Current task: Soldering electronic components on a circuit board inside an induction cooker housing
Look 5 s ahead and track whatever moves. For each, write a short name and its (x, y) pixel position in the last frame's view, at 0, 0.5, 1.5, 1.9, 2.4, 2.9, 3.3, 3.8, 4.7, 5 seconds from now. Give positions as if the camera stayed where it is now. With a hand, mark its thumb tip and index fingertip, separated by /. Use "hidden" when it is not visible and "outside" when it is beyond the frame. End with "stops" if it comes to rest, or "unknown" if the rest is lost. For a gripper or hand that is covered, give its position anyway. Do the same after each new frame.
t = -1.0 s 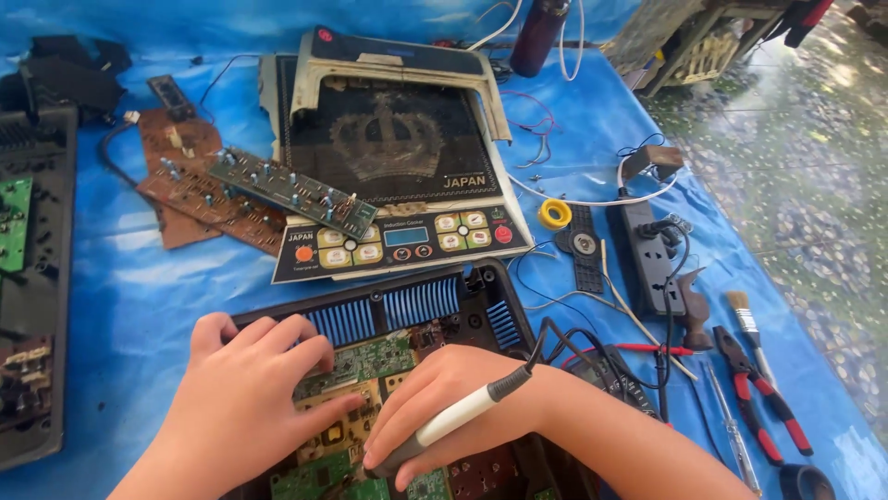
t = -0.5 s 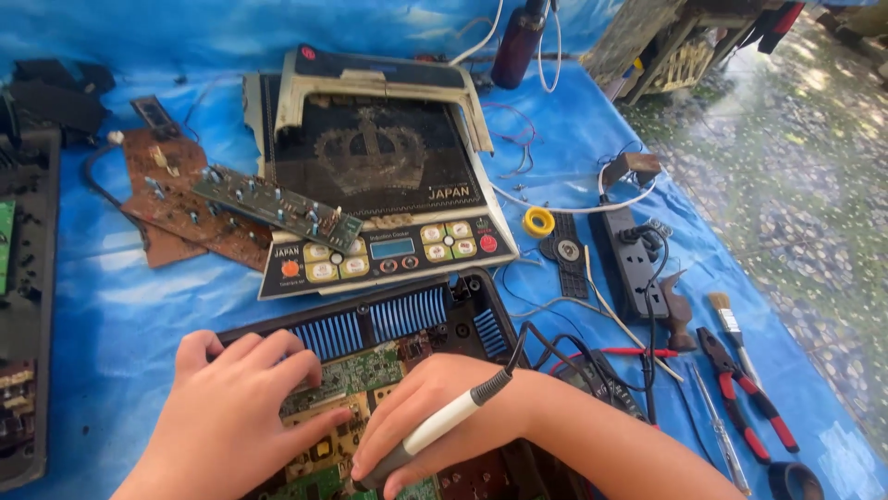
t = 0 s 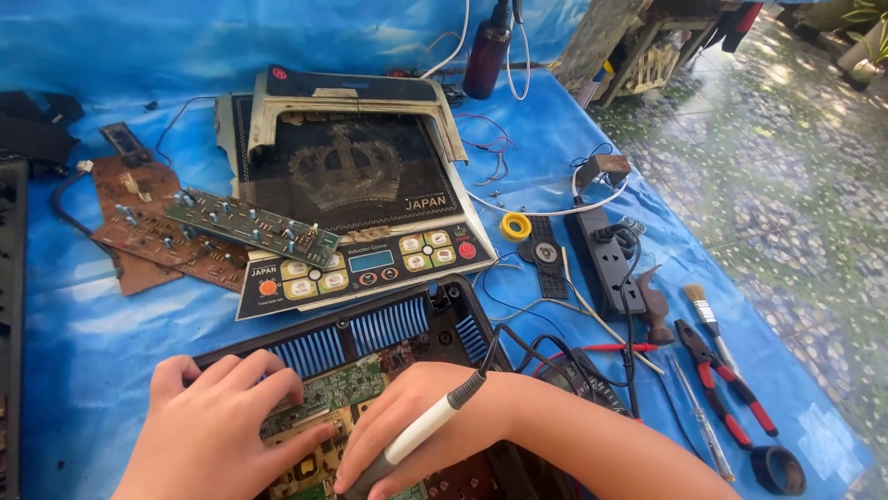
left hand: (332, 426)/(290, 416) (332, 426)/(289, 414) (332, 423)/(288, 414) (332, 424)/(288, 415) (333, 423)/(289, 415) (331, 423)/(288, 412) (333, 423)/(289, 413) (332, 422)/(289, 411) (314, 411)/(287, 413) (315, 411)/(286, 411)

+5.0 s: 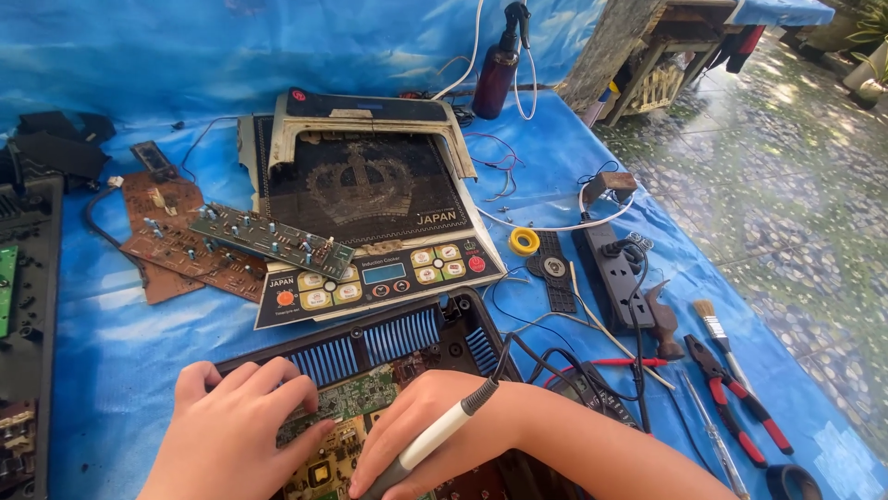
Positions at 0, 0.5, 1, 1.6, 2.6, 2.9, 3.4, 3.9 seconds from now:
white and grey soldering iron: (427, 440) (428, 441) (428, 441) (434, 429) (440, 413) stops
right hand: (394, 495)/(352, 482) (392, 499)/(352, 484) (394, 497)/(352, 483) (401, 496)/(361, 471) (393, 467)/(369, 445) stops

